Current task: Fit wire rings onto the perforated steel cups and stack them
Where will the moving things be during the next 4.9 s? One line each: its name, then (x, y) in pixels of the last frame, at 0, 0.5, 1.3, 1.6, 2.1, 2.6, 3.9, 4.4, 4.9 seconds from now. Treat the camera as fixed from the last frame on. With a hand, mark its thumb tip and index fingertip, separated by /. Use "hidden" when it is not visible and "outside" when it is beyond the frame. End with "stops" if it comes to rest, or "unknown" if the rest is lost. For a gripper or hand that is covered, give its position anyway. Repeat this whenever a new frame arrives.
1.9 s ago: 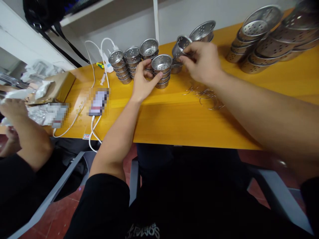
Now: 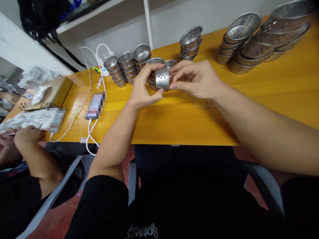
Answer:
stack of perforated steel cups: (153, 74) (153, 74) (153, 74) (153, 74) (160, 75) (162, 76) (163, 62) stops
perforated steel cup: (162, 78) (143, 60) (154, 60) (158, 61) (160, 59) (160, 59) (162, 45) stops
perforated steel cup: (170, 65) (170, 65) (170, 65) (171, 65) (172, 66) (173, 66) (160, 84) (163, 85) (162, 86)
left hand: (165, 93)/(163, 68) (146, 72)/(129, 46) (154, 71)/(140, 47) (157, 72)/(151, 49) (164, 77)/(151, 50) (163, 76)/(157, 79) (167, 95)/(162, 71) (167, 97)/(162, 70) (167, 98)/(165, 79)
right hand: (168, 90)/(172, 86) (173, 94)/(178, 91) (160, 92)/(158, 59) (161, 90)/(159, 58) (164, 87)/(164, 55) (171, 86)/(168, 67) (167, 90)/(162, 86) (167, 89)/(163, 84) (166, 96)/(167, 94)

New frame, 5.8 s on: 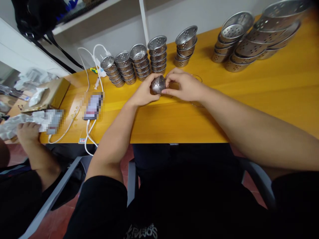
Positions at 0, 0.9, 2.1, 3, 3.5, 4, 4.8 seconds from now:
perforated steel cup: (186, 37) (186, 37) (186, 37) (185, 26) (160, 76) (159, 77) (155, 73)
left hand: (162, 97)/(163, 77) (163, 95)/(159, 75) (162, 96)/(153, 77) (164, 88)/(154, 63) (164, 91)/(160, 63) (166, 89)/(164, 64) (160, 84)/(152, 63)
right hand: (160, 93)/(164, 89) (160, 97)/(162, 91) (194, 70)/(190, 70) (187, 46)/(182, 41) (161, 93)/(156, 77) (162, 88)/(158, 76) (172, 80)/(177, 78)

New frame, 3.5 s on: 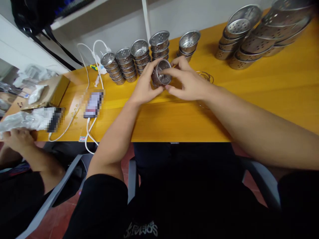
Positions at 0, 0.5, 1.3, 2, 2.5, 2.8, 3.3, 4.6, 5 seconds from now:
perforated steel cup: (189, 41) (189, 41) (189, 41) (189, 41) (189, 41) (189, 41) (188, 42) (160, 69) (162, 73)
left hand: (166, 89)/(162, 60) (167, 87)/(166, 61) (162, 82)/(154, 61) (164, 85)/(157, 72) (165, 86)/(158, 75) (165, 85)/(159, 75) (164, 90)/(155, 71) (166, 85)/(161, 58) (164, 84)/(165, 60)
right hand: (163, 91)/(157, 75) (164, 85)/(160, 74) (174, 78)/(179, 75) (167, 88)/(164, 79) (165, 88)/(163, 83) (169, 81)/(168, 73) (191, 53)/(186, 42) (162, 84)/(162, 77) (166, 77)/(165, 75)

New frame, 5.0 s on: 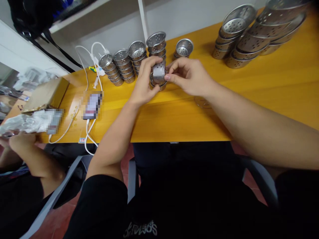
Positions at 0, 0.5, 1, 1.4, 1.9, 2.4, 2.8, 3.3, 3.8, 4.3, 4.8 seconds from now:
perforated steel cup: (159, 74) (154, 68) (154, 68) (157, 72) (158, 72) (158, 72) (158, 71) hidden hidden hidden hidden
perforated steel cup: (184, 48) (184, 48) (184, 48) (184, 48) (184, 48) (185, 49) (185, 52) (158, 60) (160, 68) (158, 71) (158, 72)
left hand: (162, 84)/(162, 61) (156, 81)/(148, 56) (155, 81)/(150, 62) (159, 83)/(153, 68) (158, 84)/(154, 70) (158, 84)/(153, 67) (156, 83)/(150, 64) (160, 83)/(147, 50) (164, 88)/(160, 55) (159, 90)/(158, 56) (164, 89)/(160, 58)
right hand: (162, 77)/(162, 76) (167, 76)/(173, 75) unknown

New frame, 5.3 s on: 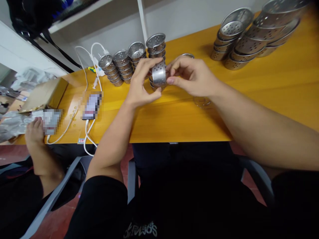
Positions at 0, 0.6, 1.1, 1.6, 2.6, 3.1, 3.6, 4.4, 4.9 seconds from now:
perforated steel cup: (159, 74) (147, 63) (152, 61) (156, 67) stops
perforated steel cup: (187, 56) (187, 56) (187, 56) (187, 56) (188, 39) (160, 66) (160, 64) (161, 68) (157, 65)
left hand: (163, 91)/(162, 60) (151, 78)/(138, 50) (154, 74)/(144, 52) (156, 78)/(152, 60) (159, 81)/(138, 46) (163, 86)/(158, 52) (163, 83)/(161, 49) (161, 80)/(169, 59) (156, 77)/(157, 50)
right hand: (167, 83)/(166, 80) (170, 80)/(177, 76) (165, 82)/(161, 58) (163, 86)/(158, 65) (185, 51)/(184, 56) (159, 91)/(153, 74) (163, 81)/(163, 77) (166, 75)/(173, 79) (170, 68)/(175, 69)

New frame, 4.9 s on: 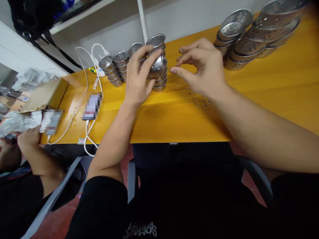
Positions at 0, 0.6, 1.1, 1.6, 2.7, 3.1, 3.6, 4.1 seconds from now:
perforated steel cup: (159, 89) (159, 89) (159, 89) (159, 89) (159, 88) (165, 80) (171, 70) (171, 70)
perforated steel cup: (160, 84) (160, 84) (160, 84) (160, 84) (159, 84) (165, 75) (172, 65) (172, 65)
perforated steel cup: (160, 80) (160, 80) (160, 80) (160, 80) (159, 79) (169, 74) (174, 58) (174, 58)
perforated steel cup: (156, 70) (156, 70) (156, 70) (156, 70) (160, 73) (170, 67) (176, 50) (176, 50)
perforated steel cup: (157, 66) (150, 59) (155, 61) (157, 62) (158, 62) (172, 55) (179, 37) (179, 37)
left hand: (156, 78)/(157, 52) (152, 72)/(136, 45) (157, 69)/(149, 51) (159, 70)/(153, 57) (156, 71)/(152, 62) (159, 74)/(158, 71) (161, 78)/(159, 74) (162, 80)/(160, 75)
right hand: (169, 69)/(175, 70) (175, 82)/(176, 74) (160, 86)/(159, 55) (160, 86)/(160, 50) (164, 79)/(158, 67) (160, 100)/(154, 82) (169, 84)/(172, 63) (197, 52)/(209, 29)

